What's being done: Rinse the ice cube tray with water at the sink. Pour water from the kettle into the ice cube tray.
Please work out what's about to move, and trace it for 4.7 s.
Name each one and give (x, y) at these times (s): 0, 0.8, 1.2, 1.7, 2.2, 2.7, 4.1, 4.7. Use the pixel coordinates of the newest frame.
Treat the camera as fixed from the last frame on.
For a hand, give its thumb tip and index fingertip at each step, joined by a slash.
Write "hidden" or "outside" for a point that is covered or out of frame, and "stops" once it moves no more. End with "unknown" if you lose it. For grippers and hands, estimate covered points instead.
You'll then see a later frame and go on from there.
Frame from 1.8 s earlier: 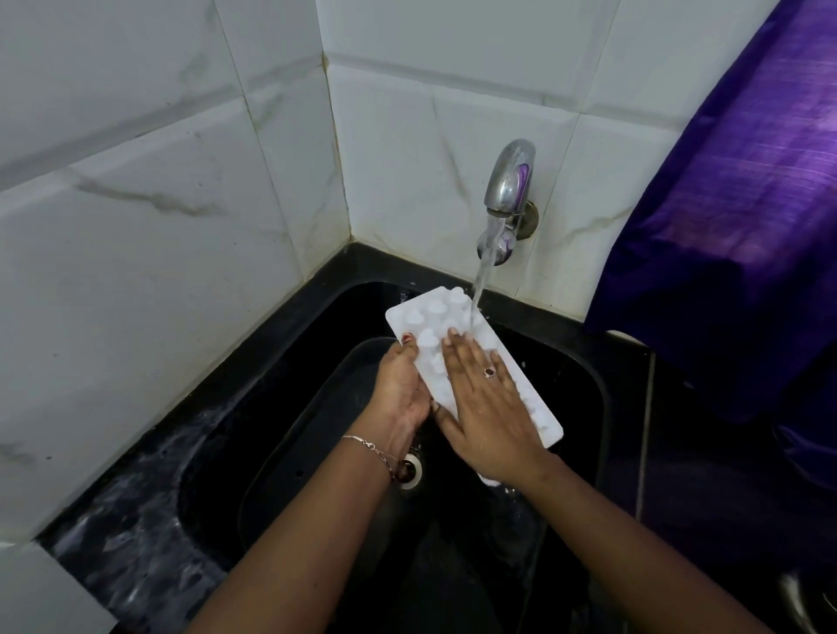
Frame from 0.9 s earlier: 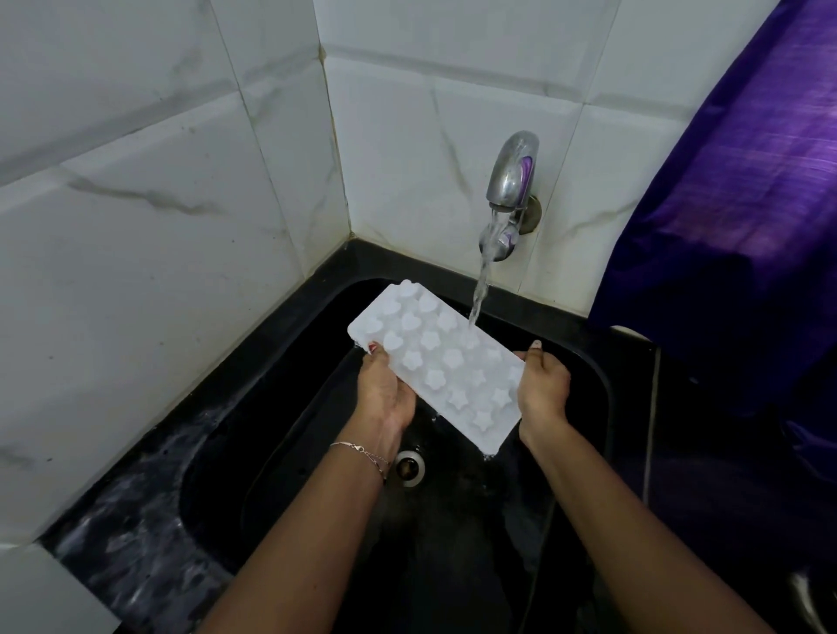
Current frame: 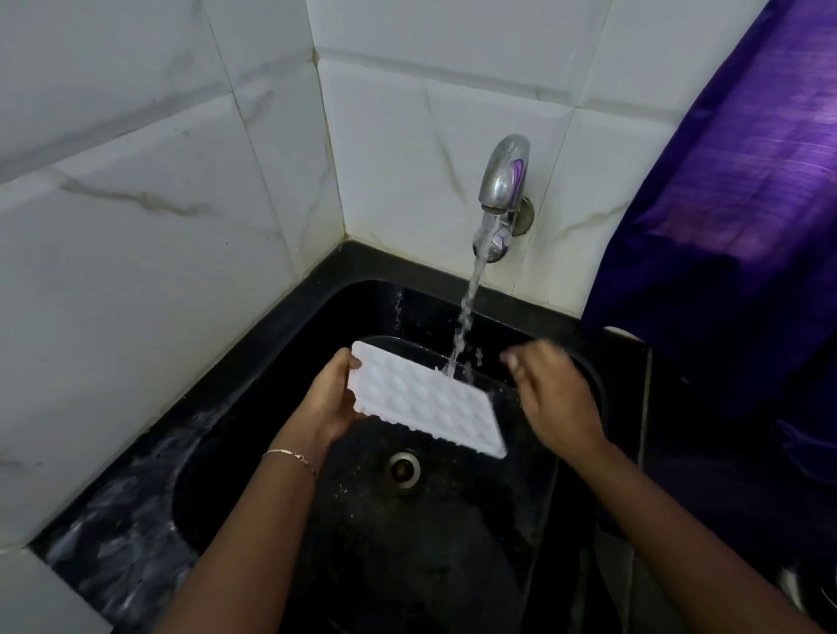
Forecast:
white ice cube tray: (426, 399) (394, 389) (395, 370) (436, 401) (450, 405) (454, 456) (559, 593) outside
left hand: (364, 367)/(377, 373) (349, 341)/(367, 341) (353, 324)/(366, 307) (445, 412)/(454, 361) (364, 480)/(448, 453) (348, 547)/(424, 512) (440, 524)/(426, 505) outside
right hand: (514, 364)/(505, 364) (469, 229)/(471, 236) (490, 250)/(468, 273) (483, 397)/(473, 377) (513, 401)/(502, 376) (544, 418)/(532, 408) outside/(715, 613) outside

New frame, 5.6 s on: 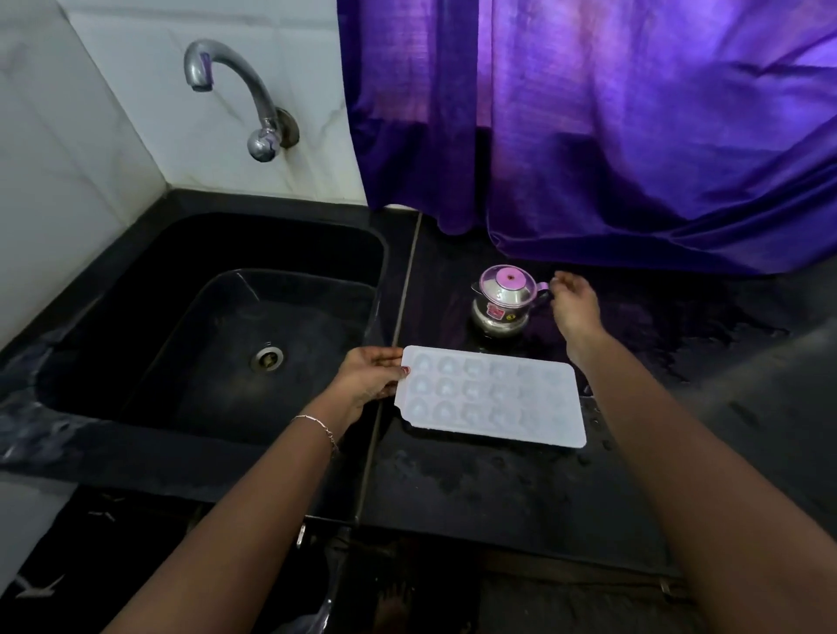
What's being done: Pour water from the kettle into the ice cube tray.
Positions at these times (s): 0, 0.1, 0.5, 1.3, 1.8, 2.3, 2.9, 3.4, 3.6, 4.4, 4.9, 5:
small steel kettle with pink lid: (505, 299) (505, 299) (506, 300) (603, 334) (638, 387) (623, 384) (620, 383) (621, 382) (622, 380) (604, 367) stops
right hand: (555, 281)/(552, 275) (546, 270)/(534, 273) (538, 261)/(543, 289) (658, 295)/(653, 313) (691, 347)/(693, 364) (653, 344)/(681, 366) (652, 346)/(676, 363) (651, 348)/(677, 364) (656, 348)/(676, 361) (632, 328)/(660, 346) (629, 326)/(657, 342) (630, 326)/(655, 340)

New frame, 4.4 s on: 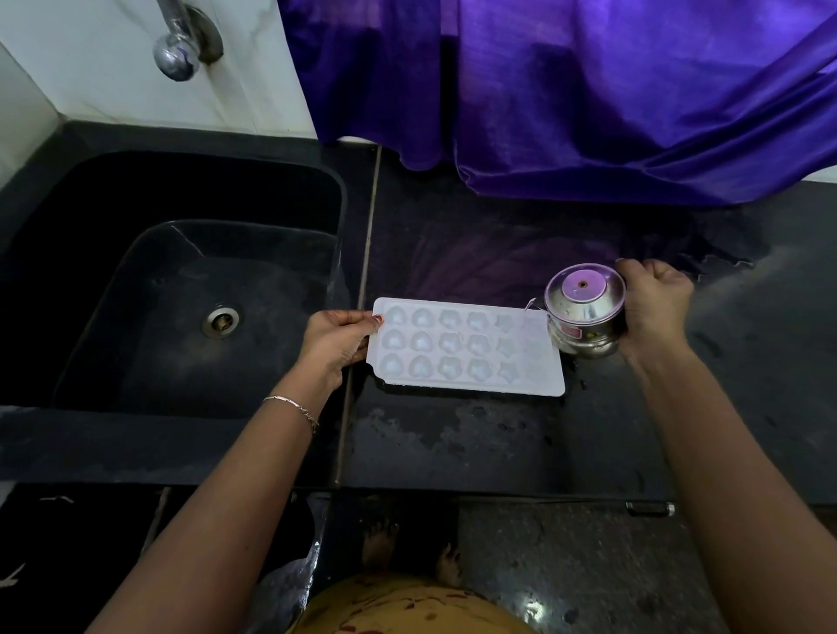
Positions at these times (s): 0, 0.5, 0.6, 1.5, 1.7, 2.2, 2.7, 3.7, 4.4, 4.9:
small steel kettle with pink lid: (586, 309) (584, 308) (584, 308) (567, 300) (556, 297) (552, 297) (551, 297) (542, 292) (522, 293) (519, 292)
right hand: (614, 265)/(644, 282) (611, 263)/(641, 278) (612, 263)/(639, 277) (596, 255)/(613, 263) (581, 249)/(601, 261) (574, 246)/(602, 264) (573, 246)/(601, 263) (570, 240)/(576, 245) (544, 237)/(556, 251) (542, 236)/(550, 251)

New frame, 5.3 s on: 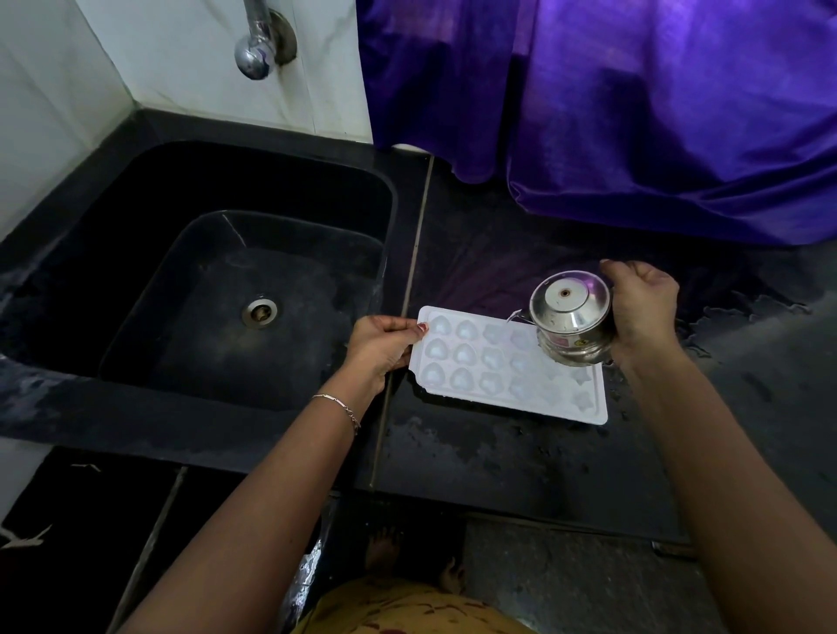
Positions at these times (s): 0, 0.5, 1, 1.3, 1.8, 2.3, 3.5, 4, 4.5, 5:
small steel kettle with pink lid: (573, 316) (572, 313) (547, 308) (543, 308) (536, 307) (537, 305) (511, 301) (513, 298) (603, 331) (658, 379)
left hand: (427, 327)/(426, 328) (427, 328)/(424, 328) (427, 328)/(424, 329) (427, 328)/(424, 329) (426, 328)/(423, 329) (426, 329)/(423, 330) (426, 328)/(422, 332) (426, 329)/(422, 332) (425, 333)/(424, 336) (431, 346)/(422, 344)
right hand: (602, 262)/(612, 279) (603, 261)/(612, 272) (567, 254)/(596, 273) (560, 254)/(592, 273) (554, 252)/(585, 273) (556, 253)/(582, 268) (529, 244)/(554, 265) (537, 248)/(553, 261) (643, 287)/(651, 291) (697, 341)/(723, 357)

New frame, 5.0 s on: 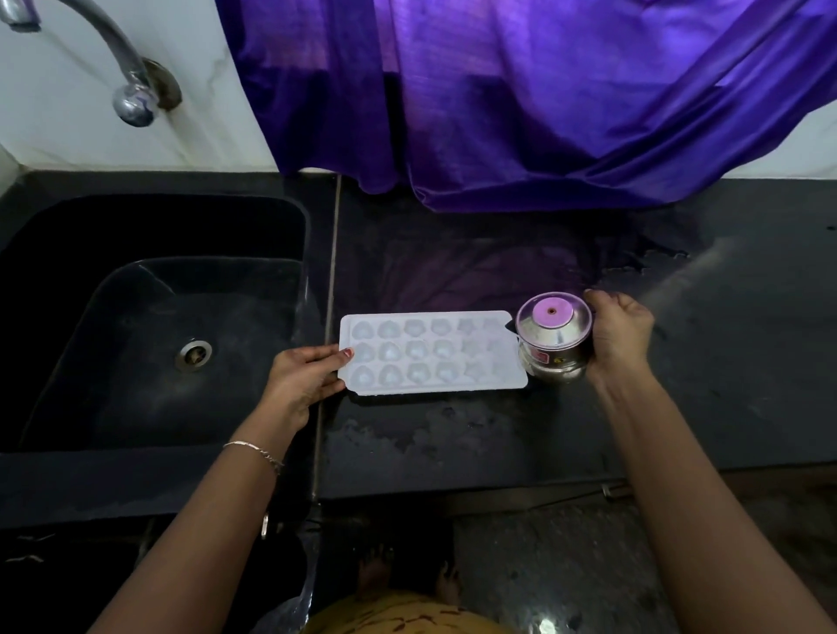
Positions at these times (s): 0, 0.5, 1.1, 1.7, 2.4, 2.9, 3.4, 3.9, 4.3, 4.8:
small steel kettle with pink lid: (555, 336) (556, 336) (557, 336) (557, 335) (546, 330) (538, 330) (535, 329) (533, 329) (521, 324) (508, 325)
right hand: (580, 296)/(598, 305) (582, 297)/(608, 311) (585, 295)/(608, 309) (586, 295)/(608, 310) (572, 288)/(594, 297) (562, 285)/(589, 298) (559, 283)/(586, 296) (559, 283)/(583, 296) (543, 281)/(564, 290) (530, 276)/(552, 291)

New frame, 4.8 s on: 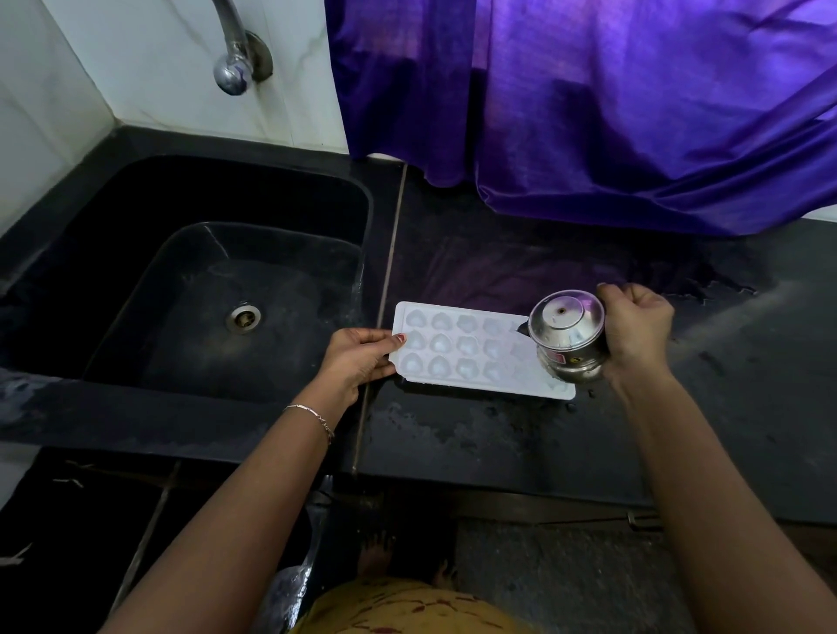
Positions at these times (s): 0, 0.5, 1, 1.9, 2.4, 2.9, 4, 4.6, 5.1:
small steel kettle with pink lid: (569, 335) (566, 334) (566, 331) (535, 327) (535, 325) (536, 322) (509, 317) (507, 315) (484, 311)
right hand: (598, 288)/(623, 306) (597, 286)/(616, 304) (596, 285)/(615, 302) (559, 285)/(586, 300) (561, 282)/(582, 297) (562, 281)/(586, 293) (530, 270)/(552, 286) (529, 270)/(552, 283) (504, 268)/(529, 278)

